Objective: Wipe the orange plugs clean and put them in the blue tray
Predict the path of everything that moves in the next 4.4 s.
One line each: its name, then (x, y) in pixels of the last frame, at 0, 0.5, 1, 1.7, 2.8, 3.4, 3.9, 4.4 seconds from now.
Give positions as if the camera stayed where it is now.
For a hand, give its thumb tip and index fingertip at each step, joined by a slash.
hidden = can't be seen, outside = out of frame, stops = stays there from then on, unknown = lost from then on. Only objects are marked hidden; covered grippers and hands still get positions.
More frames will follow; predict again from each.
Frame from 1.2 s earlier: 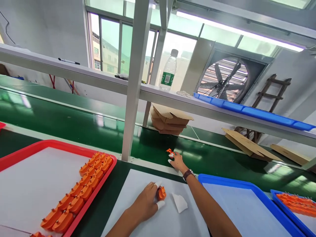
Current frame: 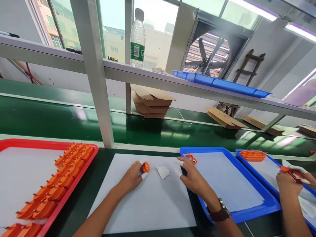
orange plug: (145, 168) (146, 168) (145, 167) (145, 167) (26, 170) (43, 173) (47, 172) (49, 171)
white wiping cloth: (163, 172) (152, 168) (159, 166) (157, 169) stops
left hand: (145, 173)/(147, 161) (144, 173)/(149, 161) (144, 173)/(148, 159) (147, 173)/(148, 161) (44, 172)/(37, 159) (46, 186)/(59, 165) (46, 186)/(57, 168) (46, 172)/(44, 163)
right hand: (181, 173)/(174, 164) (157, 171)/(149, 168) (161, 169)/(155, 163) (161, 172)/(153, 167) (158, 171)/(153, 168) (158, 172)/(154, 168) (158, 172)/(154, 169) (158, 172)/(155, 172)

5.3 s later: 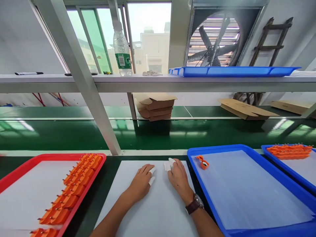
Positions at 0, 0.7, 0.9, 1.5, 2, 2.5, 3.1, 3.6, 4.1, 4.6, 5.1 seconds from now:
orange plug: (203, 163) (203, 163) (202, 161) (157, 166) (151, 166) (151, 166) (149, 167) (142, 165) (141, 166) (142, 168) (143, 168)
left hand: (151, 178)/(157, 176) (148, 182)/(153, 181) (149, 180)/(152, 183) (154, 174)/(159, 168) (153, 172)/(155, 165) (154, 173)/(156, 166) (153, 168)/(153, 167) (148, 166)/(145, 161) (146, 169)/(144, 164) stops
right hand: (172, 169)/(168, 161) (182, 169)/(180, 157) (202, 165)/(200, 157) (161, 174)/(157, 162) (158, 175)/(152, 167) (157, 177)/(153, 169) (155, 177)/(154, 174) (152, 185)/(152, 189) stops

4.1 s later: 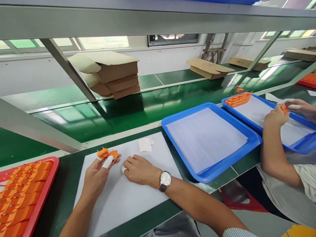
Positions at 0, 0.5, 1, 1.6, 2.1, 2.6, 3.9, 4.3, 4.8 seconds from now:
orange plug: (109, 155) (111, 156) (111, 157) (118, 162) (115, 164) (115, 164) (119, 165) (118, 165) (119, 167)
left hand: (114, 157)/(113, 152) (117, 159)/(115, 154) (115, 159)/(115, 153) (124, 169)/(124, 157) (120, 166)/(120, 156) (122, 167)/(119, 156) (119, 166)/(123, 156) (119, 167)/(123, 157) (125, 169)/(126, 160)
right hand: (126, 170)/(129, 173) (127, 170)/(129, 173) (127, 170)/(129, 173) (130, 156)/(126, 149) (125, 164)/(122, 159) (124, 162)/(125, 158) (122, 163)/(125, 158) (125, 166)/(125, 160) (130, 167)/(122, 167)

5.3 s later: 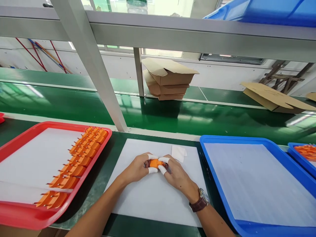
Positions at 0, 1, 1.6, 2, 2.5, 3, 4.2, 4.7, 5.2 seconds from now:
orange plug: (156, 163) (155, 162) (156, 161) (153, 155) (155, 156) (155, 156) (151, 157) (151, 158) (152, 160)
white wiping cloth: (179, 153) (179, 153) (166, 155) (163, 162) (161, 164) (161, 163) (167, 155) stops
left hand: (157, 169)/(161, 159) (156, 168)/(160, 161) (158, 167)/(161, 155) (157, 161)/(157, 150) (153, 161)/(157, 153) (156, 160)/(156, 152) (154, 162)/(156, 150) (157, 162)/(156, 152) (155, 156)/(157, 151)
right hand: (163, 167)/(157, 163) (160, 166)/(157, 162) (172, 160)/(163, 154) (167, 166)/(157, 161) (166, 169)/(155, 162) (169, 166)/(159, 161) (174, 161)/(169, 161) stops

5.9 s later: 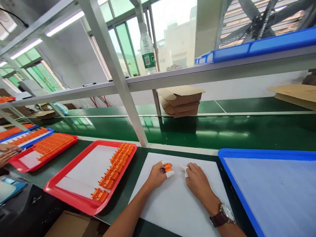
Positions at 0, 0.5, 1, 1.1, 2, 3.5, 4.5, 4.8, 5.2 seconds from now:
orange plug: (167, 168) (120, 155) (101, 168) (104, 170) hidden hidden hidden hidden hidden
white wiping cloth: (183, 169) (184, 169) (186, 170) (186, 170) (186, 170) (177, 174) (181, 170) (179, 172) (177, 173)
left hand: (174, 172)/(172, 164) (125, 158)/(123, 148) (107, 168)/(105, 169) (106, 168)/(106, 168) (102, 160)/(105, 161) (178, 167)/(179, 164) (176, 166)/(176, 166) (177, 167)/(178, 162) (177, 167)/(175, 161)
right hand: (192, 175)/(186, 175) (192, 174)/(186, 175) (191, 175)/(187, 176) (190, 175)/(187, 176) (189, 174)/(185, 174) (184, 178)/(175, 168) (186, 169)/(180, 162) stops

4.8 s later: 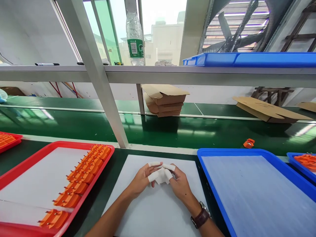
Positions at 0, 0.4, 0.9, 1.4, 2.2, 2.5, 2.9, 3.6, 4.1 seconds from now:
white wiping cloth: (162, 176) (160, 176) (174, 170) (174, 169) (173, 172) (173, 172) hidden hidden hidden
orange plug: (249, 144) (249, 144) (249, 144) (249, 144) (215, 139) (203, 134) (150, 160) (129, 176) (151, 176)
left hand: (160, 172)/(162, 165) (161, 172)/(159, 164) (156, 168)/(154, 161) (155, 176)/(159, 169) (156, 181)/(160, 182) (158, 180)/(162, 181) (157, 167)/(161, 161) (158, 172)/(160, 168) (161, 173)/(163, 170)
right hand: (167, 172)/(162, 166) (168, 173)/(163, 168) (178, 172)/(173, 172) (184, 172)/(180, 169) (212, 142)/(215, 140) (203, 139)/(201, 137) (172, 168)/(166, 166) (156, 178)/(155, 161) (157, 180)/(159, 162)

